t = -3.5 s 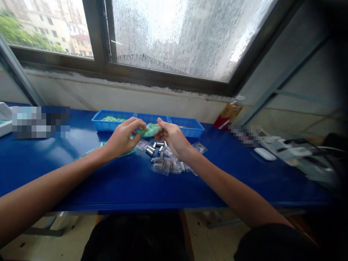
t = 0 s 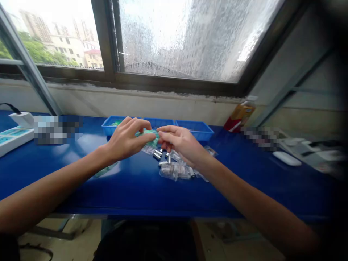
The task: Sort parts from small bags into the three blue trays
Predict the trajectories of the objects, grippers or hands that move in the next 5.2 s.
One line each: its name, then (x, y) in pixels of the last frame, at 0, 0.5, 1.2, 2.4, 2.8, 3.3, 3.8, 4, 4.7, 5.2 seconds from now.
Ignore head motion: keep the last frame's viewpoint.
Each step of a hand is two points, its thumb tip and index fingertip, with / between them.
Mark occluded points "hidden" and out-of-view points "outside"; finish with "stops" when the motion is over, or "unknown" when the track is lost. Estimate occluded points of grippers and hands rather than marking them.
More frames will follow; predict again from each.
green parts bag: (152, 136) (157, 133) (159, 140) (150, 138) (127, 116) hidden hidden hidden hidden hidden
small green parts bag: (137, 142) (137, 142) (137, 142) (137, 142) (137, 142) (137, 142) hidden hidden hidden (162, 136)
left hand: (147, 135)/(152, 137) (151, 134)/(149, 135) (155, 150)/(155, 144) (147, 132)/(145, 141) (125, 114)/(126, 115) (138, 129)/(138, 129) (150, 151)/(150, 151) (150, 151)/(149, 146) (136, 140)/(135, 137) (159, 147)/(157, 143)
right hand: (158, 133)/(157, 133) (163, 137)/(166, 139) (161, 135)/(159, 141) (160, 142)/(151, 136) (154, 153)/(149, 147) (151, 154)/(149, 152) (153, 154)/(151, 152) (154, 151)/(152, 150) (152, 154)/(151, 152) (162, 139)/(158, 142)

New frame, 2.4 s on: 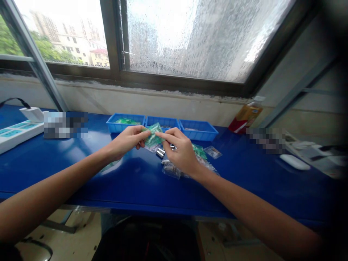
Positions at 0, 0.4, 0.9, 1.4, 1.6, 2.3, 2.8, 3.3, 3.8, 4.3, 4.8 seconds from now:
green parts bag: (154, 135) (131, 116) hidden hidden hidden hidden hidden hidden hidden hidden hidden
small green parts bag: (140, 139) (140, 139) (140, 139) hidden hidden hidden (165, 133) (157, 132) (145, 100) hidden hidden
green parts bag: (118, 142) (118, 142) (118, 142) (118, 142) (118, 142) (118, 142) (118, 142) (118, 142) (118, 142) (139, 132) (159, 127)
green bag of metal parts: (106, 159) (106, 159) (106, 159) (106, 159) (106, 159) (106, 159) (106, 159) (106, 159) (106, 159) (132, 145) (149, 145)
left hand: (151, 129)/(149, 138) (129, 112)/(130, 112) (142, 127)/(142, 126) (153, 149)/(153, 149) (152, 149)/(152, 144) (139, 137)/(138, 134) (162, 145)/(160, 141) (152, 134)/(153, 133) (117, 147)/(124, 133) (137, 136)/(133, 133) (155, 144)/(152, 142)
right hand: (163, 140)/(154, 134) (157, 150)/(152, 145) (154, 152)/(151, 150) (156, 151)/(153, 149) (157, 149)/(154, 148) (154, 152)/(153, 150) (165, 137)/(161, 140) (163, 138)/(157, 141) (147, 108)/(149, 113) (149, 138)/(149, 144) (161, 133)/(163, 140)

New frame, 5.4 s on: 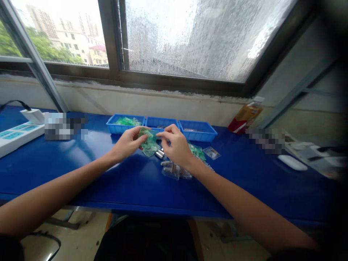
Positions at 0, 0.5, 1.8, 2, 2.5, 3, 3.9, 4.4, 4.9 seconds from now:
green parts bag: (148, 138) (155, 130) (133, 113) (130, 108) (133, 121) hidden hidden hidden hidden
white computer mouse: (293, 162) (293, 162) (293, 162) (293, 162) (293, 162) (264, 150) (225, 133) stops
left hand: (149, 135)/(152, 131) (152, 139)/(154, 135) (133, 113)/(129, 112) (127, 106)/(122, 100) (139, 126)/(137, 125) (159, 165)/(164, 159) (155, 163)/(163, 156) (156, 161)/(163, 155) (146, 151)/(148, 139)
right hand: (162, 137)/(155, 138) (160, 137)/(158, 140) (159, 140)/(152, 130) (159, 139)/(155, 130) (164, 144)/(160, 139) unknown

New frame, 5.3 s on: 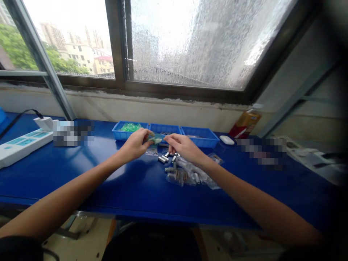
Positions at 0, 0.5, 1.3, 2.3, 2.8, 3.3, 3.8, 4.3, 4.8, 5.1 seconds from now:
green bag of metal parts: (155, 138) (162, 139) (163, 140) (134, 127) hidden hidden hidden hidden hidden hidden
silver metal cylinder: hidden hidden hidden (162, 145) (162, 146) (162, 148) (161, 146) (182, 133) hidden hidden
left hand: (150, 142)/(152, 137) (160, 146)/(160, 148) (160, 138)/(160, 145) (131, 123)/(128, 125) (156, 145)/(159, 143) (160, 151)/(163, 145) (159, 142)/(157, 151) (153, 155)/(153, 145) (154, 152)/(153, 146) (158, 148)/(156, 153)
right hand: (166, 137)/(165, 143) (167, 142)/(165, 141) (167, 144)/(162, 140) (170, 150)/(167, 148) (161, 161)/(161, 159) (164, 148)/(161, 147) (164, 149)/(163, 147) (180, 132)/(181, 132) (164, 147)/(165, 147) (164, 151)/(163, 146)

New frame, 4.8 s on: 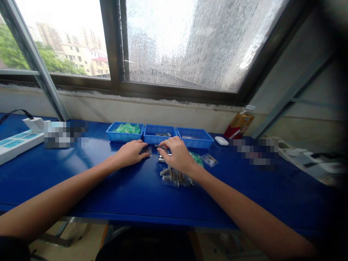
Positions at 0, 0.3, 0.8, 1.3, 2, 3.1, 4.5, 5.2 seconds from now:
small clear parts bag: (148, 152) (151, 153) (159, 144) (161, 146) hidden (161, 145) (171, 132) hidden
silver metal cylinder: hidden hidden hidden hidden hidden (162, 157) (162, 157) (158, 151)
left hand: (149, 154)/(148, 147) (152, 149)/(150, 154) (152, 138)/(153, 151) (156, 150)/(159, 151) (158, 162)/(158, 160) (158, 150)/(159, 148) (157, 153)/(160, 144) (156, 148)/(154, 156)
right hand: (159, 149)/(160, 148) (158, 152)/(157, 147) (165, 146)/(164, 149) (161, 144)/(160, 149) (172, 144)/(170, 143) (164, 142)/(162, 148) (176, 135)/(174, 137) (160, 155)/(156, 152)

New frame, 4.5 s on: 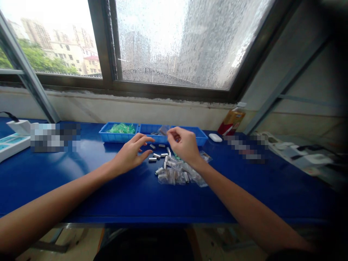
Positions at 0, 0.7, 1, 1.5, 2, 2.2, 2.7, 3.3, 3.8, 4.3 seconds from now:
silver metal cylinder: (157, 156) (152, 150) (152, 146) (153, 144) (160, 136) hidden hidden hidden hidden hidden
silver metal cylinder: (153, 159) (153, 159) (153, 159) (153, 159) (152, 151) (150, 148) (152, 147) (156, 144) (163, 135) hidden
left hand: (151, 152)/(154, 144) (151, 148)/(149, 156) (151, 149)/(152, 146) (151, 145)/(152, 150) (150, 149)/(149, 154) (149, 144)/(147, 154) (152, 149)/(153, 149) (152, 141)/(154, 150) (147, 151)/(149, 151) (151, 148)/(151, 143)
right hand: (169, 133)/(168, 136) (154, 155)/(151, 151) (155, 148)/(154, 151) (157, 145)/(157, 145) (159, 145)/(160, 140) (154, 154)/(154, 149) (156, 146)/(159, 153) (158, 144)/(159, 145) (163, 138)/(163, 135) (154, 153)/(155, 152)

